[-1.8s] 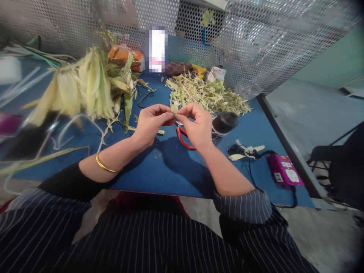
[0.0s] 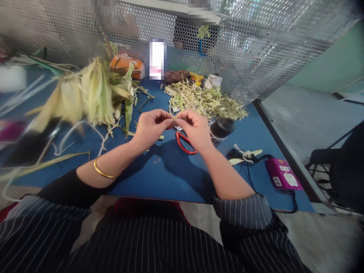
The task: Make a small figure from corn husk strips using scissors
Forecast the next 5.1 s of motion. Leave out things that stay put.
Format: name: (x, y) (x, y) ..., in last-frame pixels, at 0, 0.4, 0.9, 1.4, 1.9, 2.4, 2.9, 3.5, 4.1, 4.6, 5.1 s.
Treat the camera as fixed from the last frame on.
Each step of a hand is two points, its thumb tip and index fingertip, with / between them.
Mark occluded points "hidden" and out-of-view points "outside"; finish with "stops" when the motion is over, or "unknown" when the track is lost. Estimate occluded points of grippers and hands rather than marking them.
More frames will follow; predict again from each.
small folded corn husk piece: (174, 118) (175, 120) (175, 119) (174, 119) (166, 114) (163, 109) (154, 100) (158, 105) (166, 113) (177, 126) (178, 128)
red and yellow handled scissors: (180, 135) (180, 135) (180, 135) (180, 135) (181, 133) (182, 125) (177, 125) (175, 128) (184, 126) (180, 134) (180, 136)
left hand: (175, 120)/(174, 121) (176, 118)/(175, 123) (175, 117)/(173, 121) (173, 117)/(174, 120) (166, 110)/(167, 114) (161, 105)/(163, 110) (153, 98)/(155, 103) (158, 103)/(158, 108) (165, 106)/(167, 112) (178, 120)/(178, 127) (181, 127)/(181, 133)
right hand: (177, 119)/(177, 121) (175, 120)/(177, 122) (174, 119)/(176, 122) (174, 120)/(175, 122) (190, 139)/(188, 132) (186, 136)/(183, 122) (173, 141)/(177, 121) (175, 137)/(173, 125) (183, 130)/(189, 122) (186, 127)/(183, 128) (181, 127)/(179, 128)

